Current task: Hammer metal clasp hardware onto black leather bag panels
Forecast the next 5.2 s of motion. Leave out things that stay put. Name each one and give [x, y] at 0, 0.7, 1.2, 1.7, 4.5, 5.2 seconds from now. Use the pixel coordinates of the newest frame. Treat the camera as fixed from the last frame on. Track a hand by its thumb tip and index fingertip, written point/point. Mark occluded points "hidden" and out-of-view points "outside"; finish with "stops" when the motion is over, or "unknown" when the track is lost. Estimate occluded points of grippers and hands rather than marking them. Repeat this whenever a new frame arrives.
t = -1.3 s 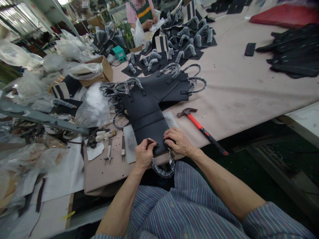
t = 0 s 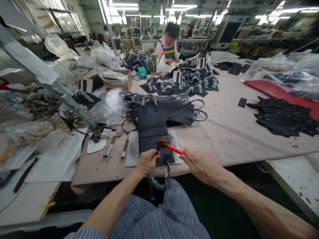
red and black claw hammer: [185, 155] [188, 158] [196, 149] [201, 154] stops
black leather bag panel with handles: [165, 109] [165, 109] [165, 109] [165, 109] [165, 109] [156, 109]
thin metal punch rod: [157, 153] [158, 155] [158, 152] [138, 139] [117, 144] [117, 144]
left hand: [157, 154]/[160, 156] [158, 154]/[159, 156] [157, 154]/[159, 156] [141, 135]/[139, 140] [118, 173]/[121, 163] [128, 109]/[127, 112]
right hand: [180, 155]/[188, 161] [181, 157]/[188, 162] [191, 147]/[190, 145] [169, 152]/[164, 149] [169, 150]/[166, 148] [170, 150]/[166, 147]

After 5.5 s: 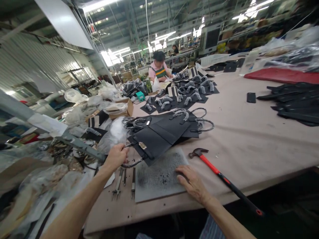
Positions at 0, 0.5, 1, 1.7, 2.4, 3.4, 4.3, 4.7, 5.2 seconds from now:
black leather bag panel with handles: [160, 135] [161, 154] [162, 152] [161, 154] [161, 154] [161, 152] [165, 148] stops
two-pronged metal punch: [118, 185] [118, 185] [118, 185] [118, 185] [118, 185] hidden [170, 168] [172, 169] [174, 172]
left hand: [128, 149]/[128, 152] [158, 200]/[157, 206] [168, 203]/[168, 207] [169, 197]/[169, 205] [164, 199]/[166, 211] unknown
right hand: [179, 176]/[176, 172] [178, 168]/[177, 156] [181, 168]/[178, 153] [177, 175]/[174, 165] [173, 180]/[171, 178] [185, 184]/[180, 172] [186, 181]/[182, 170] stops

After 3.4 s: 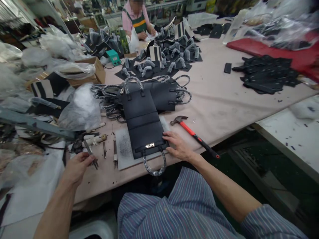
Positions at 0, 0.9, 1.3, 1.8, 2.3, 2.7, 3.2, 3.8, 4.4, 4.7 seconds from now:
red and black claw hammer: [194, 135] [194, 135] [194, 135] [194, 135] [194, 135] [194, 135] [194, 135] [195, 139] [206, 137] [204, 140]
two-pronged metal punch: hidden [154, 135] [156, 135] [159, 138] [157, 142] [158, 139] [163, 136] [164, 138] stops
right hand: [167, 147]/[162, 138] [168, 145]/[164, 136] [168, 145]/[165, 136] [169, 145]/[165, 137] [169, 144]/[168, 132] [169, 144]/[168, 132] [169, 145]/[168, 133] [192, 142]/[194, 141] [204, 134]/[215, 140] [211, 134]/[220, 142]

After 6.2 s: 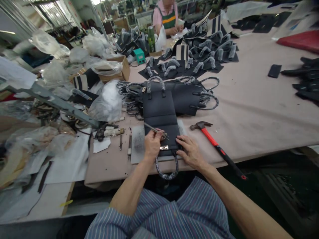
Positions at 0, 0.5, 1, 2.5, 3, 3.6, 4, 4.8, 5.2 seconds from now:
red and black claw hammer: [217, 147] [217, 147] [217, 147] [217, 147] [213, 145] [207, 150] [179, 147] [198, 141] [212, 144]
two-pronged metal punch: [155, 131] [133, 145] [137, 147] [139, 148] [144, 143] [146, 144] [147, 146] [146, 143] [147, 143]
left hand: [167, 136]/[167, 136] [142, 146]/[142, 146] [145, 149]/[145, 148] [147, 148]/[148, 147] [148, 147]/[150, 146] stops
right hand: [177, 150]/[173, 141] [175, 150]/[173, 139] [175, 150]/[173, 139] [176, 149]/[174, 138] [193, 141]/[195, 133] [199, 140]/[201, 144] [171, 148]/[180, 155] [188, 145]/[195, 150] [201, 142]/[201, 139]

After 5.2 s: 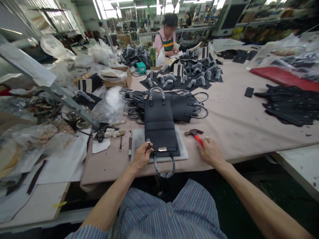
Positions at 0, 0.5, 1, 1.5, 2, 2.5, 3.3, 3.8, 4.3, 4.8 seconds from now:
thin metal punch rod: [121, 143] [121, 143] [121, 143] [121, 143] [121, 143] [121, 143] [121, 143] [121, 143] [124, 141] [133, 135]
two-pronged metal punch: [149, 144] [137, 138] [113, 149] [115, 155] stops
left hand: [151, 149]/[152, 147] [143, 141]/[145, 142] [115, 154]/[112, 159] [154, 151]/[155, 152] [154, 153]/[156, 155] [147, 156]/[154, 159] [148, 156]/[155, 150] [129, 149]/[127, 150] stops
right hand: [197, 145]/[196, 143] [172, 150]/[165, 146] [174, 149]/[167, 148] [170, 151]/[169, 152] [176, 153]/[173, 155] [177, 154]/[172, 156] [178, 154]/[172, 143] stops

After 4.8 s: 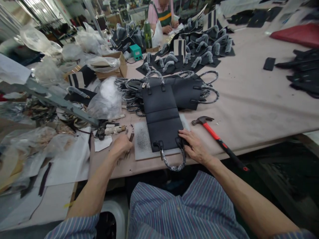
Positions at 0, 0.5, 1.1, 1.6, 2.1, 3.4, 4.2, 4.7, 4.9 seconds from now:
flat metal chisel punch: [131, 139] [141, 132] [139, 132] [155, 139] [156, 139] [161, 142] [164, 138] [166, 135] [166, 134]
left hand: [130, 145]/[128, 145] [145, 133]/[141, 131] [151, 135]/[149, 132] [163, 141]/[164, 137] [164, 141]/[165, 138] [166, 142]/[168, 140] stops
right hand: [186, 146]/[178, 136] [187, 146]/[179, 135] [187, 146]/[179, 135] [187, 146]/[179, 135] [187, 146]/[179, 135] [187, 146]/[180, 135] [187, 146]/[179, 136] [216, 143]/[217, 141] [211, 144]/[213, 146]

